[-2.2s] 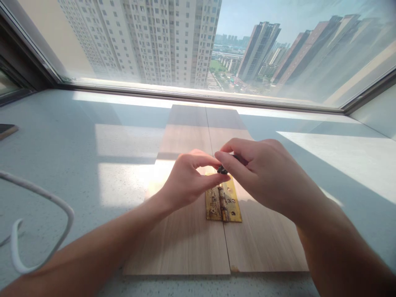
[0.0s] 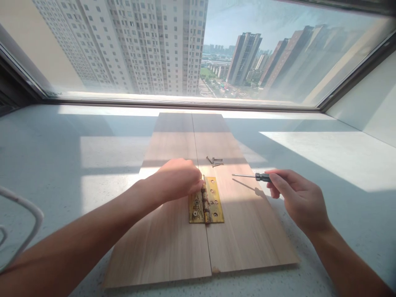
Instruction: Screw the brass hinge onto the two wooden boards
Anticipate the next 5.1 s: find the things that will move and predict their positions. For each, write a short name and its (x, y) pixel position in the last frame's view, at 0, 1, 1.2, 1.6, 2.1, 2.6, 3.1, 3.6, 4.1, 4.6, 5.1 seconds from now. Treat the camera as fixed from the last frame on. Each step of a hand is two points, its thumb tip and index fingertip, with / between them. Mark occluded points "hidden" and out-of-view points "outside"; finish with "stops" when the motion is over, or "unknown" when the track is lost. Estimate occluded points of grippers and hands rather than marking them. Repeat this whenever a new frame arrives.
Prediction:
black-handled screwdriver: (257, 177) (256, 184) (254, 183) (255, 183) (230, 190) (204, 188) (203, 189) (199, 193) (204, 192) (206, 194) (207, 190)
small metal screw: hidden hidden (202, 170) (212, 162) hidden hidden hidden hidden hidden hidden hidden
left hand: (201, 181)/(184, 189) (192, 180)/(185, 186) (201, 164)/(194, 169) (206, 153)/(196, 158) (182, 183)/(169, 202) (180, 187)/(175, 197) (182, 188)/(180, 193) (200, 205)/(211, 172) (205, 202)/(206, 199) (200, 199)/(193, 205) (209, 200)/(220, 196)
right hand: (272, 173)/(267, 175) (269, 179)/(264, 181) (268, 178)/(262, 181) (268, 176)/(262, 182) (238, 174)/(239, 187) (206, 176)/(212, 189) (196, 183)/(212, 194) (179, 198)/(206, 196) (191, 192)/(214, 215) (189, 191)/(219, 214) (198, 191)/(211, 202)

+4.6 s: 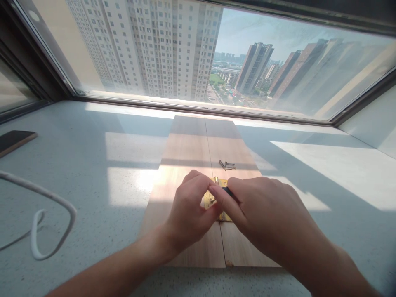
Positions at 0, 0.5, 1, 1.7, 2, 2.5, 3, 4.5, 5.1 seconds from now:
left hand: (220, 197)/(215, 201) (231, 198)/(241, 195) (227, 197)/(236, 189) (227, 205)/(231, 199) (227, 200)/(228, 205) (231, 200)/(235, 207) (233, 205)/(234, 209) (230, 201)/(226, 204) (231, 207)/(232, 207)
right hand: (214, 188)/(239, 211) (221, 189)/(230, 201) (225, 187)/(232, 199) (217, 188)/(233, 205) (218, 186)/(239, 205) (222, 187)/(235, 204) (223, 188)/(254, 212) (220, 189)/(241, 202) (224, 200)/(234, 207)

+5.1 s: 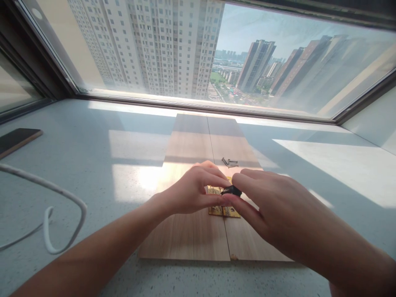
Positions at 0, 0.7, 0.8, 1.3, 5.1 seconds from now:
black-handled screwdriver: (231, 191) (222, 192) (223, 188) (222, 188) (227, 185)
left hand: (236, 202)/(237, 202) (228, 204)/(231, 204) (230, 204)/(227, 206) (223, 199)/(229, 194) (232, 201)/(229, 186)
right hand: (229, 195)/(239, 202) (213, 194)/(227, 191) (210, 189)/(236, 191) (223, 192)/(219, 191) (233, 187)/(241, 193)

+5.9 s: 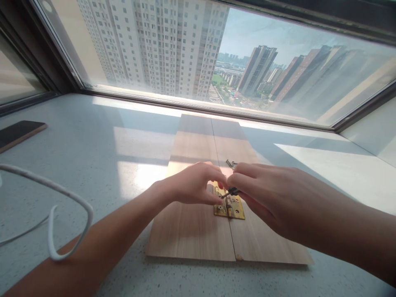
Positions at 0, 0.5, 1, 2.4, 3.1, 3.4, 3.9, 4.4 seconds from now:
black-handled screwdriver: (233, 191) (261, 192) (287, 188) (281, 199) (238, 196) (240, 197) (238, 195) (230, 200)
left hand: (224, 203)/(230, 196) (226, 198)/(232, 196) (223, 197)/(218, 202) (204, 173)/(191, 186) (211, 181)/(192, 193) (210, 180)/(190, 192) (209, 185)/(199, 192) (189, 166)/(186, 174)
right hand: (247, 195)/(232, 196) (282, 198)/(269, 193) (305, 190)/(298, 186) (295, 189)/(289, 191) (243, 188)/(245, 192) (244, 190)/(248, 195) (225, 194)/(248, 200) (230, 202)/(255, 213)

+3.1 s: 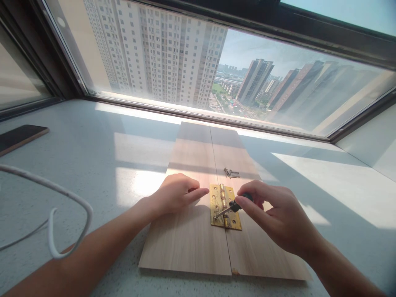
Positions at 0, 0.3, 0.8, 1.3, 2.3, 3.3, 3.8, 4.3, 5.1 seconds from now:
black-handled screwdriver: (234, 206) (236, 207) (234, 205) (226, 210) stops
left hand: (208, 189)/(189, 201) (208, 189)/(187, 200) (206, 194)/(196, 200) (187, 174)/(183, 182) stops
right hand: (239, 198)/(241, 202) (240, 200)/(244, 205) (221, 203)/(244, 210) (226, 211)/(250, 224) (225, 205)/(241, 219) (222, 202)/(240, 218) (217, 199)/(235, 212) (224, 214)/(235, 216) (220, 196)/(235, 211)

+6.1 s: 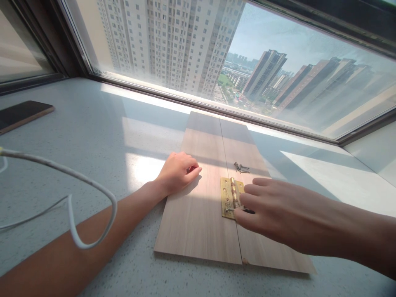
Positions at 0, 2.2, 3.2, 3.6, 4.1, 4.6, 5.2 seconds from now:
black-handled screwdriver: (244, 209) (247, 201) (250, 202) (248, 207) (250, 206) (253, 205) (244, 209)
right hand: (249, 217)/(255, 230) (245, 204)/(244, 199) (245, 193)/(273, 207) (252, 212)/(266, 217) (250, 205)/(266, 214) (248, 207)/(269, 216) (251, 210)/(264, 223)

